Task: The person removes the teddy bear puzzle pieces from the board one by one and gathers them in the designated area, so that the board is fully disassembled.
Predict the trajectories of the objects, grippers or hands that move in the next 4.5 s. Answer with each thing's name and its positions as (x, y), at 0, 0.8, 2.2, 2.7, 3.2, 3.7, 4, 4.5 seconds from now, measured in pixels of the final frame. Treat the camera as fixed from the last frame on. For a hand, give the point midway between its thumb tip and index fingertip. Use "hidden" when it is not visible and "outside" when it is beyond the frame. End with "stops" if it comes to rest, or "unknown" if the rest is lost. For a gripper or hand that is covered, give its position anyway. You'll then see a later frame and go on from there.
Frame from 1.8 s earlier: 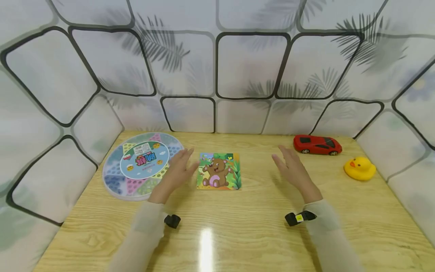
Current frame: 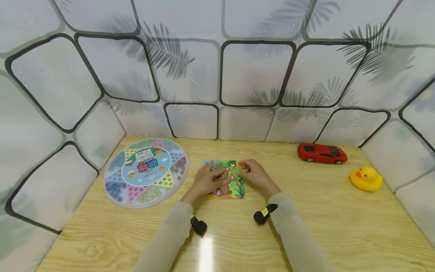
green puzzle piece with yellow butterfly: (233, 165) (233, 165) (234, 164) (235, 164) (239, 162) (251, 161) (257, 162) (255, 164)
right hand: (238, 169) (235, 168) (236, 166) (237, 165) (243, 161) (256, 160) (261, 160) (261, 162)

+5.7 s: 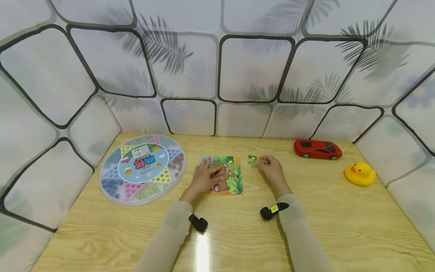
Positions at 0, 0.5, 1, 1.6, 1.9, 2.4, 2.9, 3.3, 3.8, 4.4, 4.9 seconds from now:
right hand: (257, 161) (251, 161) (237, 163) (227, 165) (226, 166) (225, 167) (226, 167) (226, 166) stops

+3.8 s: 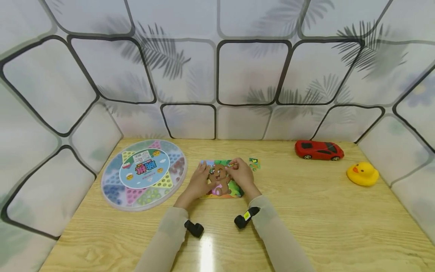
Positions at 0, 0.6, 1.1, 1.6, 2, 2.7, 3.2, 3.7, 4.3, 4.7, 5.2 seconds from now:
puzzle piece with brown bear head: (221, 165) (222, 165) (222, 165) (221, 165) (222, 165) (251, 162) (269, 163) stops
right hand: (228, 167) (228, 166) (228, 166) (229, 165) (230, 164) (258, 161) (277, 162) (279, 163) stops

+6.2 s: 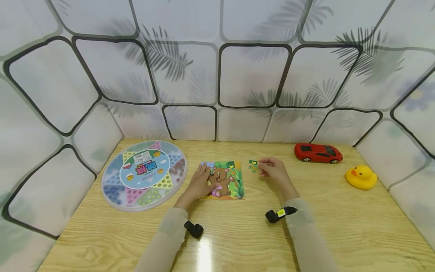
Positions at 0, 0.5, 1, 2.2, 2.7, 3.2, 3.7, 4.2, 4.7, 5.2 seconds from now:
blue and green corner puzzle piece: (211, 165) (211, 165) (211, 165) (209, 167) (209, 167) (209, 167) (209, 166) (211, 165) (213, 165) (222, 163)
right hand: (259, 163) (235, 165) (216, 167) (213, 167) (213, 166) (213, 165) (214, 165) (217, 164) (218, 163) (227, 162)

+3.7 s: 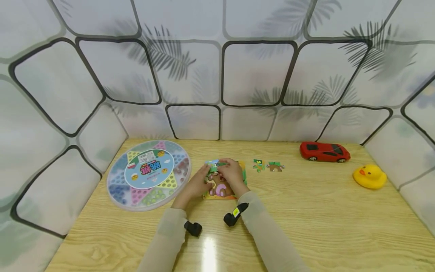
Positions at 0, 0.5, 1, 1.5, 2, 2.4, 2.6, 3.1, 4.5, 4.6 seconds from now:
blue and green corner puzzle piece: (213, 165) (215, 165) (217, 165) (226, 163) (259, 160) (283, 161) (289, 161) (293, 164) stops
right hand: (218, 164) (221, 163) (222, 163) (231, 161) (264, 158) (287, 159) (293, 160) (298, 163) stops

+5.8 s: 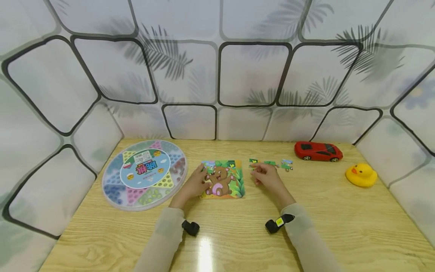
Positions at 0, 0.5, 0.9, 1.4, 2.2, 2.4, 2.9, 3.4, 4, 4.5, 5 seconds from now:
left hand: (209, 175) (210, 176) (213, 177) (216, 181) stops
right hand: (250, 169) (239, 176) (237, 177) (237, 177) (237, 176) (237, 177) (237, 176) stops

